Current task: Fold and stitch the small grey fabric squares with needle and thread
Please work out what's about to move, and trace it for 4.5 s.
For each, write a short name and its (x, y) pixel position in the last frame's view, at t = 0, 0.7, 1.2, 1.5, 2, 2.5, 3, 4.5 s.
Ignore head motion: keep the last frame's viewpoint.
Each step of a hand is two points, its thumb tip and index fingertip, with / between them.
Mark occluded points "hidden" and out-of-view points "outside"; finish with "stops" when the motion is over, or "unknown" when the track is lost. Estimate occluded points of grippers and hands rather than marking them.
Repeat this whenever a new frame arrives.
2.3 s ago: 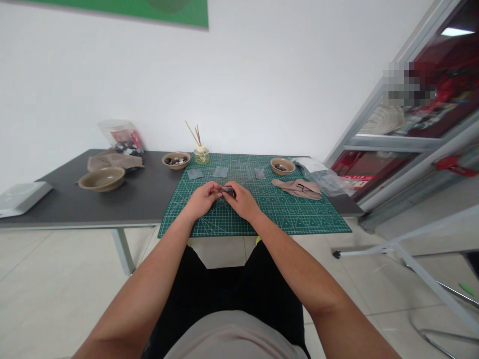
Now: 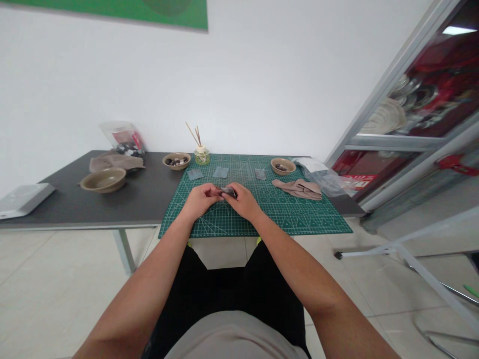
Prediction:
right hand: (224, 195)/(226, 194) (224, 195)/(226, 195) (224, 195)/(224, 194) (224, 196)/(224, 193) (224, 196)/(225, 194) (224, 196)/(225, 194) (224, 197)/(225, 196) (225, 199)/(215, 189)

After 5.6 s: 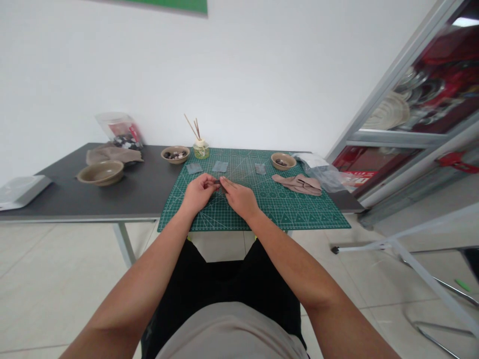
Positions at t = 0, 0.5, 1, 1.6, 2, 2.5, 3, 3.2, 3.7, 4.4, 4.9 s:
left hand: (218, 186)/(216, 184) (218, 186)/(215, 184) (217, 183)/(215, 177) (218, 188)/(215, 186) (219, 189)/(214, 186) (219, 191)/(213, 186) (218, 186)/(210, 183) (218, 183)/(213, 181) (220, 191)/(220, 189) (222, 193)/(225, 189) (222, 193)/(224, 188)
right hand: (228, 192)/(218, 178) (226, 192)/(218, 179) (229, 189)/(222, 174) (226, 193)/(215, 179) (226, 193)/(216, 180) (225, 193)/(215, 180) (225, 191)/(218, 181) (229, 183)/(231, 172) (221, 190)/(221, 185) (228, 189)/(228, 190) (227, 191)/(228, 192)

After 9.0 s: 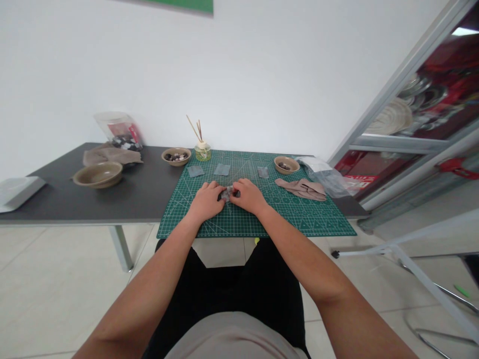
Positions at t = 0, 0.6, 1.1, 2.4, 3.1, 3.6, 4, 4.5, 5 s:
grey-brown square sheet: (227, 193) (226, 194) (226, 194) (249, 163) (239, 172) stops
small dark brown stone: (221, 195) (220, 195) (220, 195) (209, 185) stops
left hand: (224, 198)/(226, 190) (224, 198)/(226, 190) (224, 198)/(227, 190) (218, 185)/(215, 185) (220, 186)/(216, 188) stops
right hand: (230, 195)/(234, 196) (228, 194)/(231, 196) (229, 195)/(230, 197) (250, 164)/(250, 160) (232, 177)/(238, 166) (239, 164)/(241, 164) (242, 159)/(247, 158) (239, 171)/(245, 163) (247, 173)/(249, 167)

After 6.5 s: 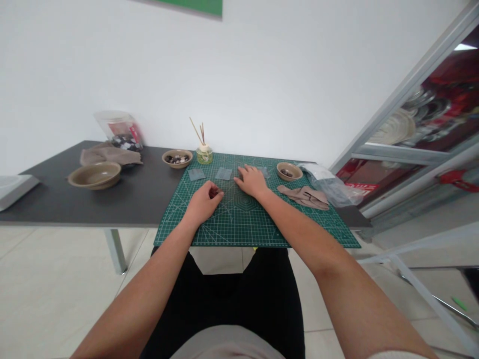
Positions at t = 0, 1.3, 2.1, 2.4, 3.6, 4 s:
grey square sheet: (224, 174) (224, 174) (220, 173) (219, 173) (234, 194) (235, 190)
right hand: (235, 177)/(239, 167) (216, 177)/(217, 164) (220, 176)/(211, 166) (222, 172)/(215, 173) (238, 193)/(237, 183) (236, 194)/(235, 192)

